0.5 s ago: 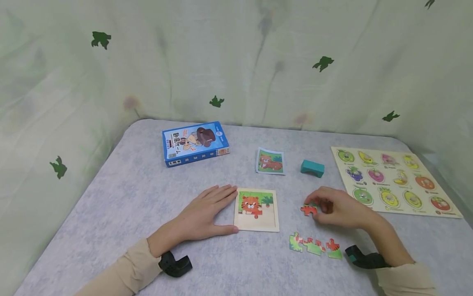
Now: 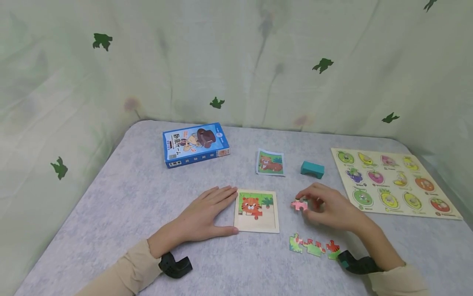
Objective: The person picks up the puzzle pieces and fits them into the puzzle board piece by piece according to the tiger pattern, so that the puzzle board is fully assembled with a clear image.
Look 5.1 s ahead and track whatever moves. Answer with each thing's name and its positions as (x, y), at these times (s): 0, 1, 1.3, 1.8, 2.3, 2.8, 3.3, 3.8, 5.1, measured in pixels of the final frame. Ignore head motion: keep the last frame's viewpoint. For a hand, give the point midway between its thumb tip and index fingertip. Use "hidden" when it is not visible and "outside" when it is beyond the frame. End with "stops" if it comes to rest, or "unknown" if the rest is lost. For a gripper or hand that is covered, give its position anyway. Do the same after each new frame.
orange tiger back puzzle piece: (299, 205) (280, 208) (277, 209) (272, 209) (269, 210) stops
right hand: (294, 206) (275, 208) (272, 210) (266, 210) (262, 211) (260, 213) (259, 213) (259, 212) (275, 218)

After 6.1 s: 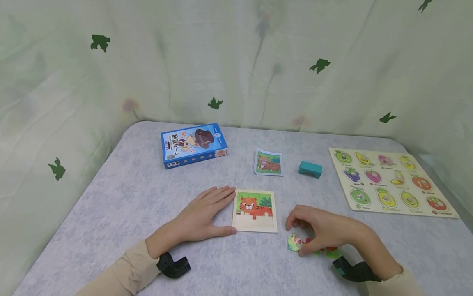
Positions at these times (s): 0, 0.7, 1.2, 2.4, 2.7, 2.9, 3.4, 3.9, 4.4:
green leafy corner puzzle piece: (294, 243) (292, 239) (292, 239) (271, 220) (257, 217) (257, 217) (255, 218) stops
right hand: (286, 241) (285, 241) (284, 242) (264, 221) (257, 220) (254, 218) (247, 217) stops

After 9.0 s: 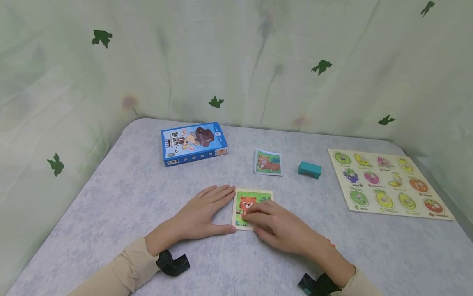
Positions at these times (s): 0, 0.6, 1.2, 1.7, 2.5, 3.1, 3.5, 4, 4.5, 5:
right hand: (240, 225) (255, 221) (270, 221) (279, 227) (294, 237) (300, 240) (301, 243) (301, 245) (300, 244) (298, 240)

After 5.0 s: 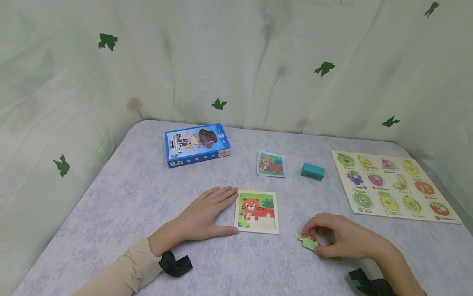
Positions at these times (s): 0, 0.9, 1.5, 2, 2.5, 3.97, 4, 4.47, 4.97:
green edge puzzle piece with tiger paws: (309, 243) (303, 235) (294, 227) (287, 221) (278, 219) (256, 222) stops
right hand: (300, 242) (295, 234) (287, 227) (280, 222) (271, 218) (252, 226) stops

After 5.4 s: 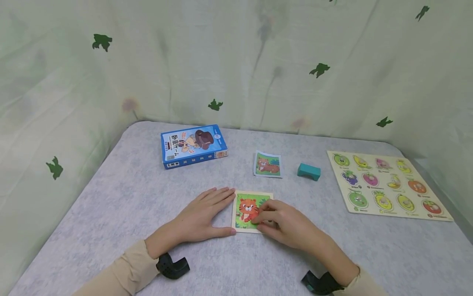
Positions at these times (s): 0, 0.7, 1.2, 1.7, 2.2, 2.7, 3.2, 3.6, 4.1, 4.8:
right hand: (248, 227) (248, 229) (260, 229) (276, 227) (290, 228) (303, 229) (312, 237) (314, 240) (316, 242) (317, 244)

